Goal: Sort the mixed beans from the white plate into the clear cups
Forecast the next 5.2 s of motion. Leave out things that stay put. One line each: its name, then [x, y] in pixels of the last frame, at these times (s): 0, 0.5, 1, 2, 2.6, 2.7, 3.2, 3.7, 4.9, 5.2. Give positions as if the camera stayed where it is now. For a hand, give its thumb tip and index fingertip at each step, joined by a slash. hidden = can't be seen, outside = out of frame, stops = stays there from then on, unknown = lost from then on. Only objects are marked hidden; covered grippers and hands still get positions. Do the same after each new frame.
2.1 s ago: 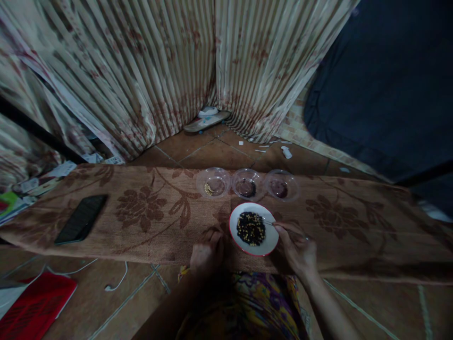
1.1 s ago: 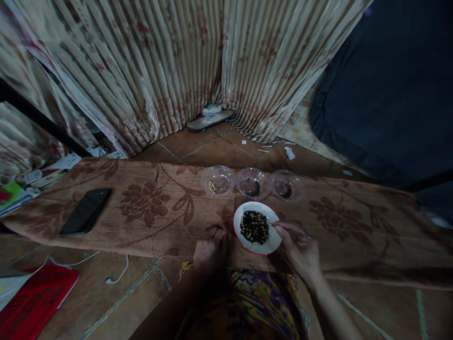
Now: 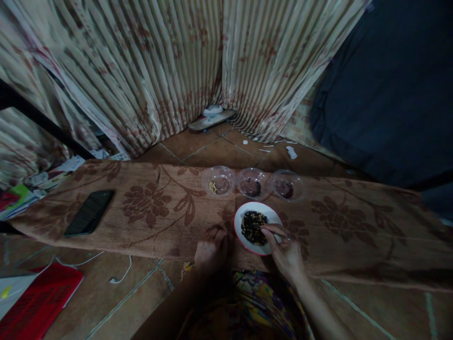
metal tweezers: [273, 231] [273, 230] [271, 231] [281, 227] [298, 209] [298, 218] [275, 229] [272, 227] [290, 205] [299, 224]
right hand: [264, 230]/[260, 230] [263, 230]/[261, 230] [262, 229]/[259, 230] [272, 226]/[269, 225] [285, 205]/[281, 204] [284, 213]/[280, 212] [266, 228]/[262, 227] [263, 226]/[260, 226] [280, 202]/[276, 203] [288, 221]/[284, 220]

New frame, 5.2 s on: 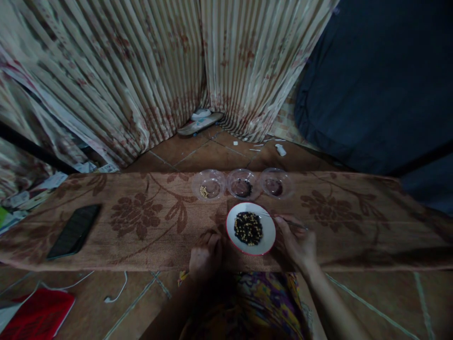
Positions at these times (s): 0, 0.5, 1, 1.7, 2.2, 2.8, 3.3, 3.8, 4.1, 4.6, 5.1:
metal tweezers: [289, 221] [276, 223] [272, 223] [274, 224] [271, 224] [273, 226] [275, 222] [250, 195] [291, 218] [276, 225] [270, 227]
right hand: [277, 219]/[274, 218] [267, 223]/[263, 223] [265, 222]/[262, 223] [265, 223]/[262, 224] [263, 223]/[260, 224] [264, 224]/[261, 224] [266, 221]/[263, 220] [242, 193]/[238, 193] [278, 215]/[275, 215] [266, 223]/[263, 223] [262, 226]/[260, 224]

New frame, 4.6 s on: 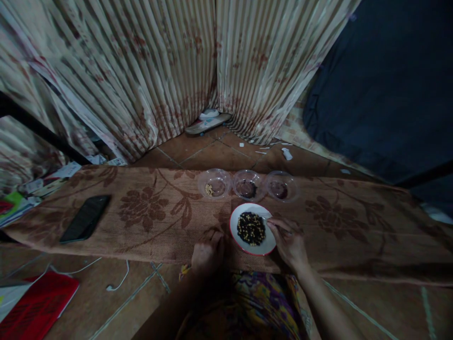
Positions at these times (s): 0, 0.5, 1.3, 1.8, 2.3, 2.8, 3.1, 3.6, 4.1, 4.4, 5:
metal tweezers: [280, 227] [273, 228] [273, 230] [274, 230] [276, 229] [275, 229] [275, 229] [274, 231] [274, 231] [278, 227] [254, 196]
right hand: [270, 224]/[267, 224] [265, 226]/[263, 225] [265, 229]/[262, 226] [265, 229]/[262, 226] [267, 227]/[265, 226] [267, 226]/[263, 225] [267, 227]/[263, 225] [266, 228]/[263, 226] [266, 228]/[262, 226] [270, 226]/[267, 225] [248, 194]/[244, 194]

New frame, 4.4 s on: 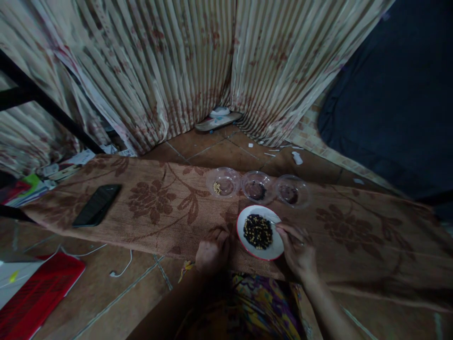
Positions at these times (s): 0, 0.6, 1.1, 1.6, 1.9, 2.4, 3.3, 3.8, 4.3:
metal tweezers: [287, 233] [265, 198] [296, 242] [298, 255] [296, 254] [295, 255] [292, 254] [292, 255] [298, 251]
right hand: [279, 231]/[275, 229] [259, 196]/[255, 195] [286, 240]/[282, 238] [287, 252]/[283, 251] [284, 251]/[280, 251] [284, 252]/[280, 252] [282, 252]/[277, 252] [282, 253]/[278, 253] [286, 246]/[283, 246]

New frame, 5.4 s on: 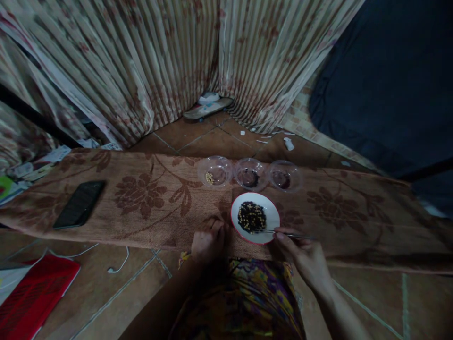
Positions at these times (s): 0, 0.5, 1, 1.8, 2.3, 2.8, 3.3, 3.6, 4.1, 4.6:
metal tweezers: [288, 234] [287, 238] [285, 240] [266, 191] [282, 213] [284, 241] [282, 242] [282, 242] [289, 228] [269, 188]
right hand: [277, 234]/[274, 231] [275, 236]/[273, 234] [274, 238]/[271, 236] [255, 191]/[252, 189] [270, 212]/[267, 211] [273, 238]/[271, 237] [272, 239]/[268, 238] [272, 240]/[268, 239] [275, 224]/[272, 223] [260, 185]/[256, 184]

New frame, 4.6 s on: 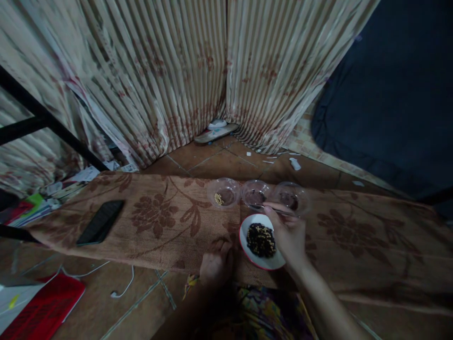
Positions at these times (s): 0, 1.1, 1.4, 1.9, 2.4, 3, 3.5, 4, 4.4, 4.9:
metal tweezers: [277, 210] [294, 260] [295, 260] [307, 220] [308, 238] [297, 244] [293, 246] stops
right hand: [267, 207]/[264, 205] [283, 258]/[280, 257] [283, 259]/[280, 257] [292, 216]/[288, 215] [298, 234]/[295, 233] [287, 241]/[283, 239] [284, 243]/[279, 240] stops

